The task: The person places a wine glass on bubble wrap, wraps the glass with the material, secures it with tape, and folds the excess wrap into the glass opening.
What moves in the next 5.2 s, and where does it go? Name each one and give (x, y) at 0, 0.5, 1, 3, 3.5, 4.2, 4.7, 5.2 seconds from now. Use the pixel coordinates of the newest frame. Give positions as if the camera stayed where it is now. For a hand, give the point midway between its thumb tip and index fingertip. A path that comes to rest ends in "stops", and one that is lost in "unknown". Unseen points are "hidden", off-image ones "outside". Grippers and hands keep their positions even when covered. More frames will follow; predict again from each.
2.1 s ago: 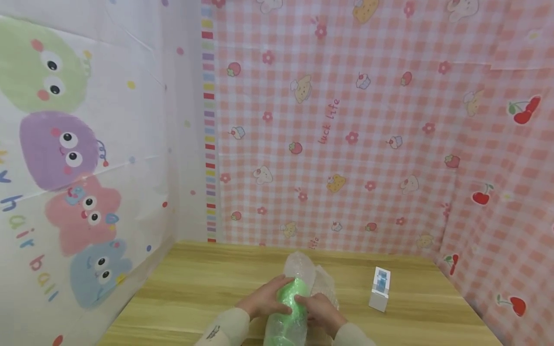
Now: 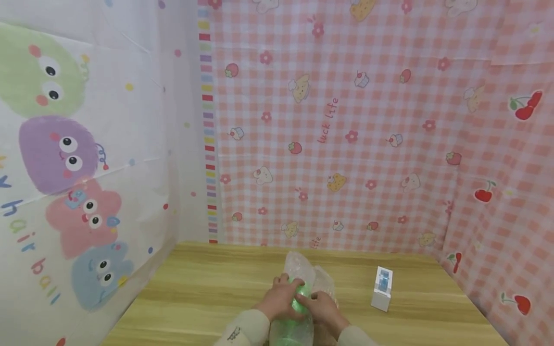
bubble wrap sheet: (302, 302) (301, 301) (301, 301) (295, 301) (300, 299) (286, 297) (292, 300) (292, 300)
left hand: (302, 293) (288, 284) (287, 286) (287, 283) (287, 283) (280, 276) (289, 287) (289, 288)
right hand: (299, 292) (300, 295) (306, 292) (314, 303) (309, 289) (285, 287) (291, 292) (291, 294)

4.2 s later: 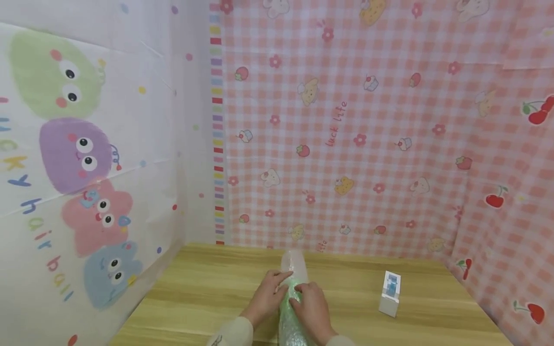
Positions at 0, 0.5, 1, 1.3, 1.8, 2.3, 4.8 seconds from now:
left hand: (287, 278) (296, 289) stops
right hand: (292, 290) (298, 295) (299, 296) (297, 297) (337, 284) (399, 287) (391, 258)

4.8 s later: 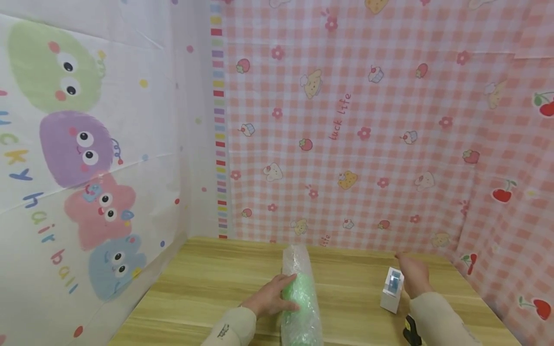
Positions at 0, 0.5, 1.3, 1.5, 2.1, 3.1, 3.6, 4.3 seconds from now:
piece of clear tape: hidden hidden (391, 301) (391, 302) (369, 302) (306, 286) (303, 290) hidden
left hand: (296, 285) (296, 285) (296, 285) (296, 285) (298, 285) (308, 286) stops
right hand: (394, 253) (382, 280) (380, 303) (381, 302) (362, 296) (310, 282) (307, 289) (315, 292)

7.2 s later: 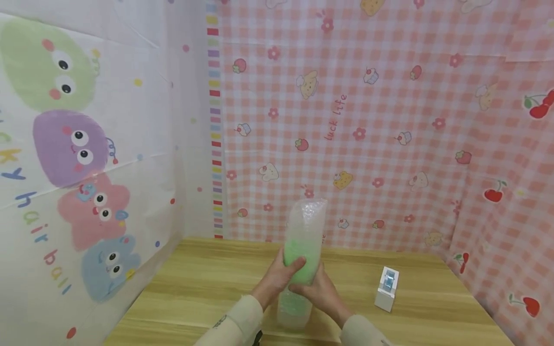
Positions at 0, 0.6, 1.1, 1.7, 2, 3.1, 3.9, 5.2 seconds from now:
green wine glass: (299, 279) (300, 276) (303, 275) (304, 281) (304, 283) (309, 287) (302, 284) (303, 290)
left hand: (295, 245) (295, 237) (297, 235) (290, 232) (292, 230) (303, 244) (298, 245) (293, 234)
right hand: (296, 263) (300, 249) (301, 239) (301, 241) (300, 241) (310, 246) (302, 247) (303, 245)

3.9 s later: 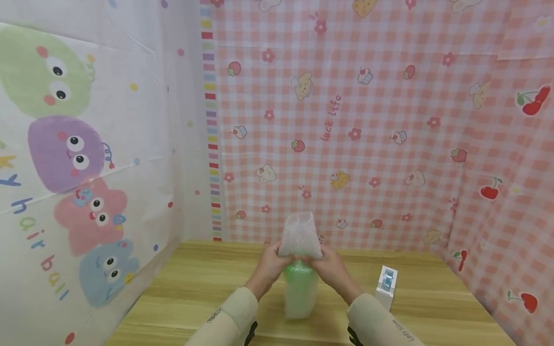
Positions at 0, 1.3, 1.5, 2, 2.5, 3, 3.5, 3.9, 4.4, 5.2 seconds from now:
green wine glass: (300, 284) (301, 290) (302, 291) (301, 291) (298, 295) stops
bubble wrap sheet: (300, 266) (301, 273) (302, 272) (301, 274) (299, 278) (300, 278) (298, 280) (295, 282) (297, 284) (298, 287)
left hand: (295, 245) (291, 235) (293, 237) (295, 254) unknown
right hand: (300, 247) (301, 246) (304, 239) (301, 244) (303, 252) (309, 251) (302, 256) (294, 259) stops

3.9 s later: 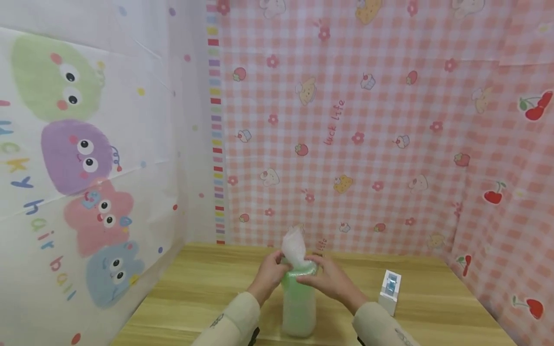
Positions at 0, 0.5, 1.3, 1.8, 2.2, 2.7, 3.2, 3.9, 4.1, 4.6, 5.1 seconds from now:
green wine glass: (299, 299) (300, 299) (301, 299) (299, 298) (300, 298) (299, 297) (301, 297) (300, 298) (302, 299) (304, 289) (306, 287)
bubble wrap sheet: (299, 284) (300, 286) (301, 290) (299, 294) (300, 296) (299, 298) (301, 299) (300, 301) (302, 302) (304, 293) (306, 291)
left hand: (291, 257) (292, 259) (294, 248) (293, 258) (299, 273) (299, 282) (303, 280) (298, 290) (303, 288) (299, 280) (303, 275)
right hand: (298, 262) (298, 262) (300, 263) (296, 260) (297, 270) (297, 276) (300, 279) (303, 284) (306, 286) (310, 279) (310, 275)

